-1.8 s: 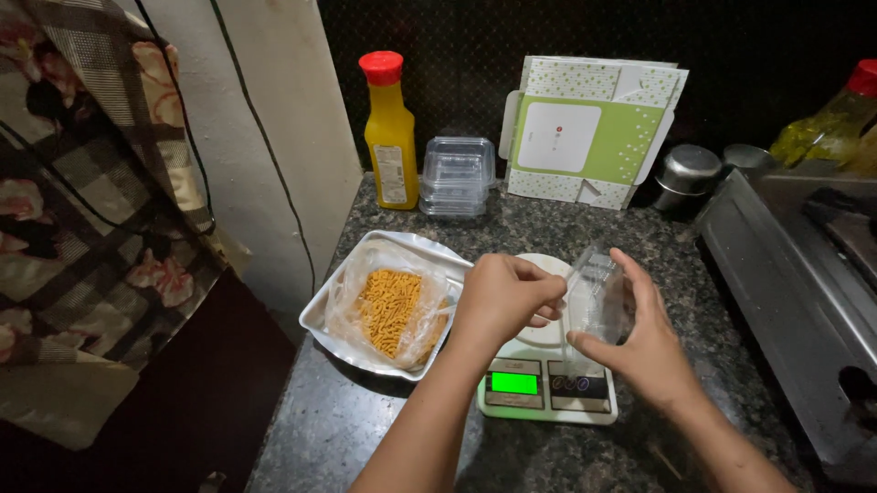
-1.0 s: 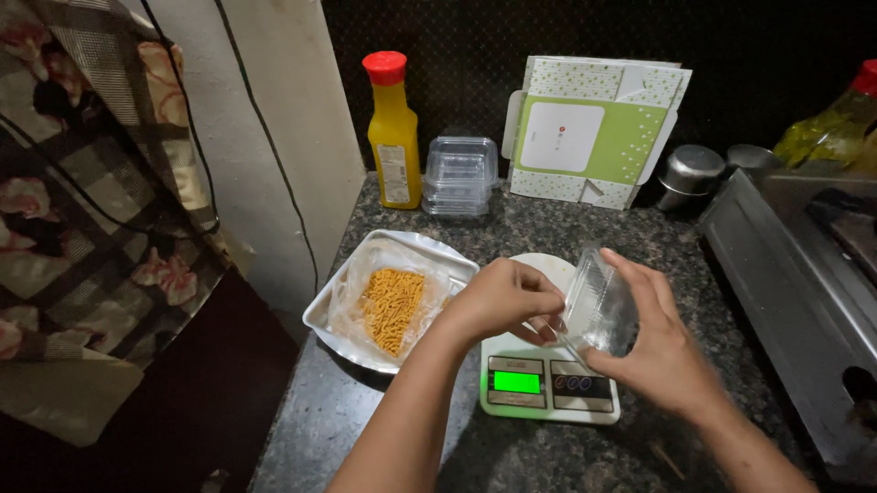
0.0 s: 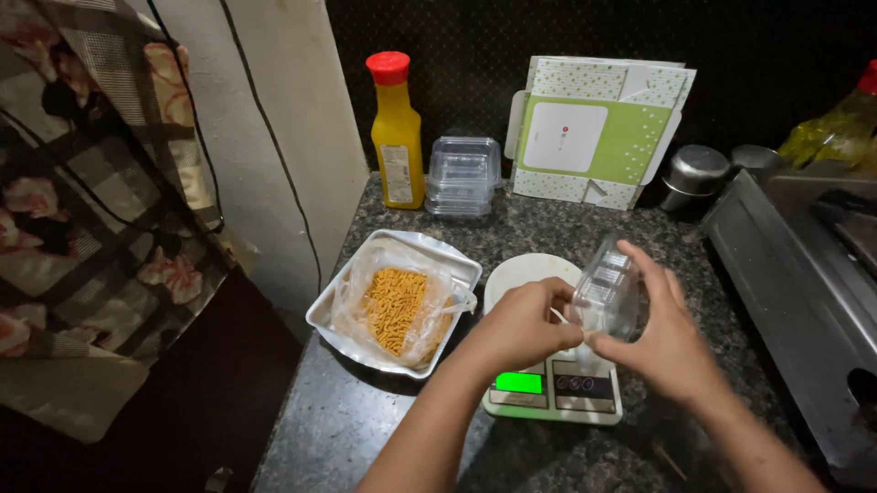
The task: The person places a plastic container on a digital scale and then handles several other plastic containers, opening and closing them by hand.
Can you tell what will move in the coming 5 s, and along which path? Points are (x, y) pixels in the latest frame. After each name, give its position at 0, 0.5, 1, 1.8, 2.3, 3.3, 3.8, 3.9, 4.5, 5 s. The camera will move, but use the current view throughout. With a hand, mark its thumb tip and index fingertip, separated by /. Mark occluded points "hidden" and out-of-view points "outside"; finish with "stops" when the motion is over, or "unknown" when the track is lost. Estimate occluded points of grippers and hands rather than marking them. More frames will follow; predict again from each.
clear plastic clamshell container: (606, 296) (610, 291) (603, 294) (605, 285) (603, 282) (599, 282) (595, 311) (595, 314) (584, 310) (576, 291)
left hand: (580, 337)/(572, 307) (581, 305)/(579, 291) (580, 272)/(570, 276) (579, 279)/(570, 267) (567, 278)/(558, 262) (563, 268)/(547, 275) (588, 284)/(562, 280) (590, 286)/(564, 282) (571, 271)/(561, 252) (568, 246)/(562, 233)
right hand: (587, 340)/(624, 242) (592, 322)/(633, 234) (589, 313)/(629, 241) (590, 303)/(632, 235) (584, 303)/(636, 235) (585, 303)/(632, 231) (599, 268)/(603, 248) (601, 270)/(601, 247) (576, 287)/(593, 240) (567, 298)/(595, 238)

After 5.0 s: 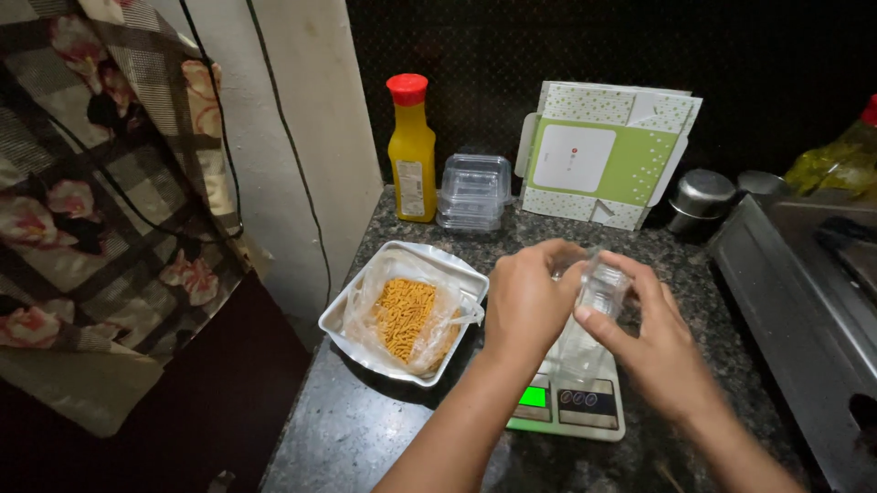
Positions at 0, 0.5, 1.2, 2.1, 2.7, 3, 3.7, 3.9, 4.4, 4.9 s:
clear plastic clamshell container: (591, 308) (625, 308) (581, 302) (573, 308) (573, 310) (569, 319) (579, 320) (576, 316) (573, 284) (573, 283)
left hand: (584, 264)/(578, 252) (614, 286)/(617, 267) (477, 233)/(468, 217) (453, 282)/(462, 279) (457, 278)/(462, 276) (460, 269)/(462, 270) (581, 231)/(570, 228) (589, 231)/(579, 226) (565, 220)/(564, 218) (578, 216)/(574, 213)
right hand: (581, 314)/(610, 258) (630, 286)/(623, 256) (672, 312)/(666, 293) (675, 293)/(653, 293) (674, 299)/(654, 298) (654, 307)/(638, 309) (603, 284)/(624, 244) (608, 252)/(611, 228) (634, 232)/(618, 230) (624, 233)/(621, 215)

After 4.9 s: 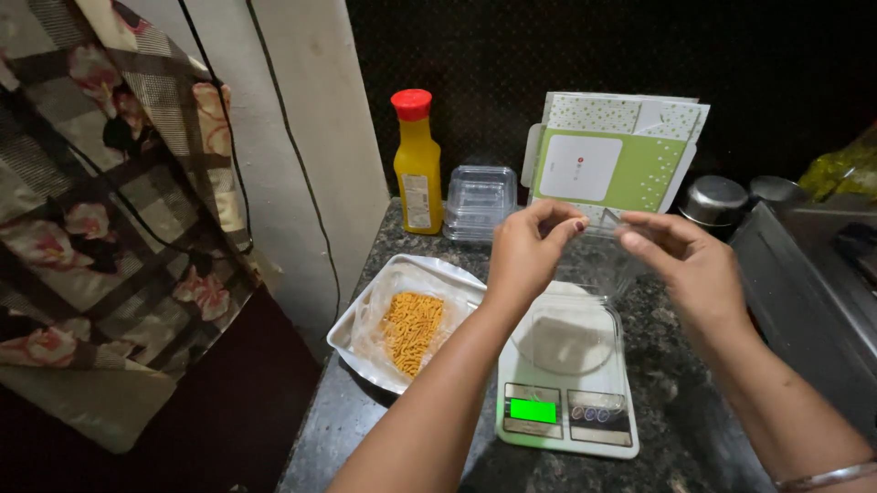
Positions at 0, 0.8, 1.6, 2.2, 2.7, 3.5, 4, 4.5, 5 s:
clear plastic clamshell container: (575, 290) (573, 311) (579, 315) (565, 291) (568, 302) (563, 308) stops
left hand: (580, 223)/(576, 220) (577, 259)/(578, 248) (551, 277)/(535, 265) (518, 255)/(513, 242) (573, 310)/(544, 270) (576, 360)/(526, 298) (562, 344)/(528, 308) (560, 353)/(524, 313) (560, 353)/(524, 311)
right hand: (627, 240)/(624, 221) (620, 275)/(619, 261) (603, 335)/(638, 283) (585, 351)/(598, 311) (579, 334)/(598, 300) (587, 344)/(608, 312) (590, 351)/(595, 318) (584, 335)/(603, 297) (575, 338)/(598, 295)

